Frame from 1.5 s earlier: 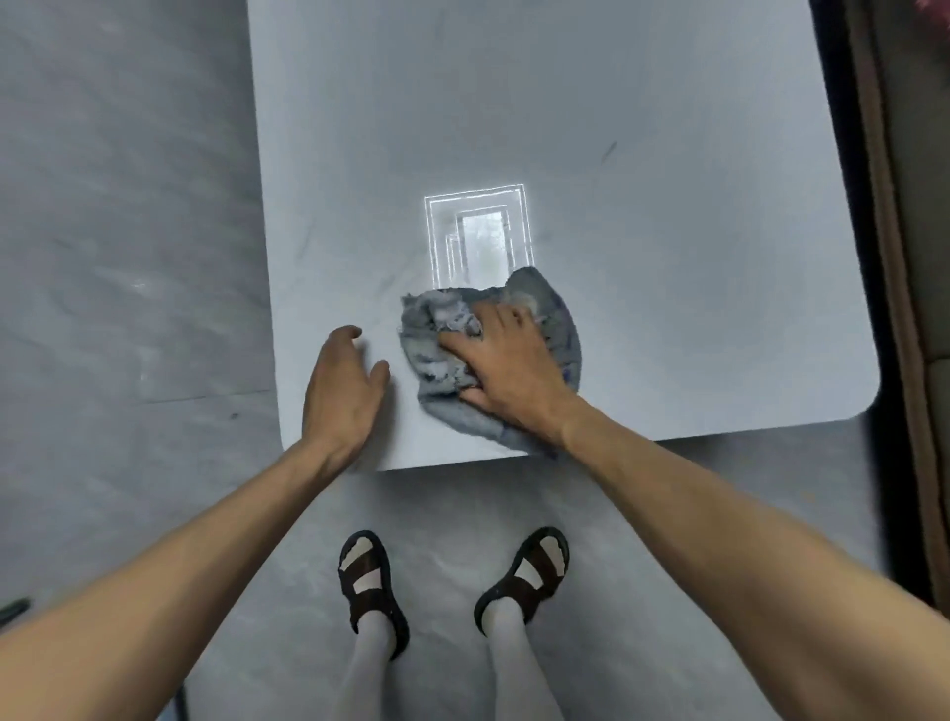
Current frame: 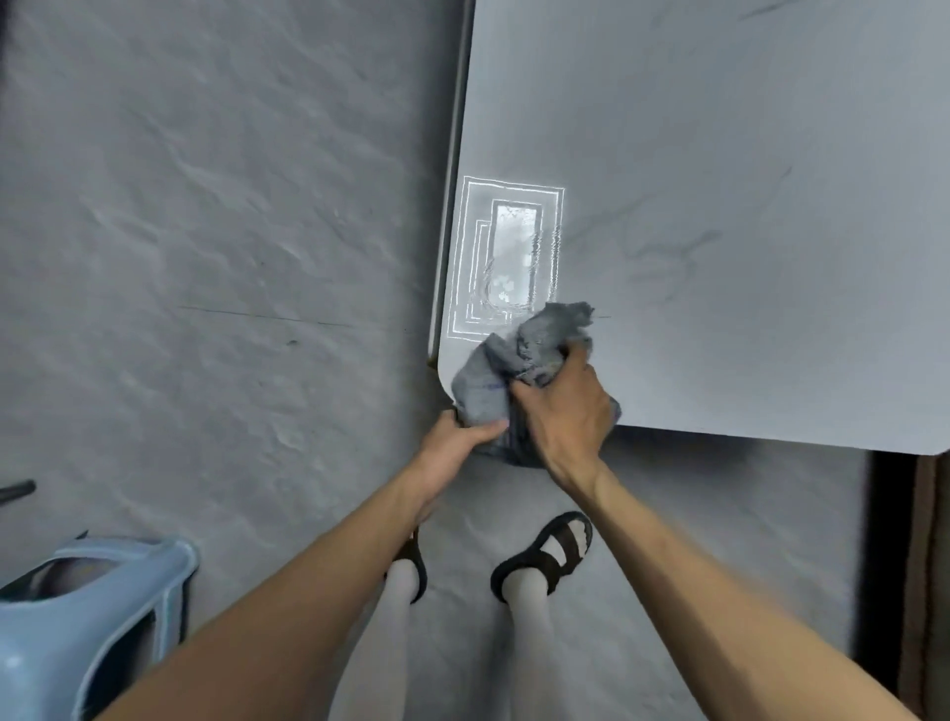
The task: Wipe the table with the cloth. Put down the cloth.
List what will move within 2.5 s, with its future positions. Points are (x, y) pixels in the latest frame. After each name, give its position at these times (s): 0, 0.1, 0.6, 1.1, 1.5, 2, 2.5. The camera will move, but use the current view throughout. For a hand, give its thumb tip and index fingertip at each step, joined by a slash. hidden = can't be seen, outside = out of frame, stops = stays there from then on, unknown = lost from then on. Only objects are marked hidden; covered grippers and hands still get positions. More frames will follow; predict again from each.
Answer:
grey cleaning cloth: (527, 379) (488, 379) (468, 392) (293, 434) outside outside outside
left hand: (500, 425)/(490, 410) (482, 419)/(480, 402) (424, 402)/(423, 405) (229, 477)/(265, 471) outside outside outside
right hand: (503, 374)/(553, 346) (461, 381)/(510, 346) (521, 406)/(529, 425) (355, 400)/(345, 403) outside outside outside

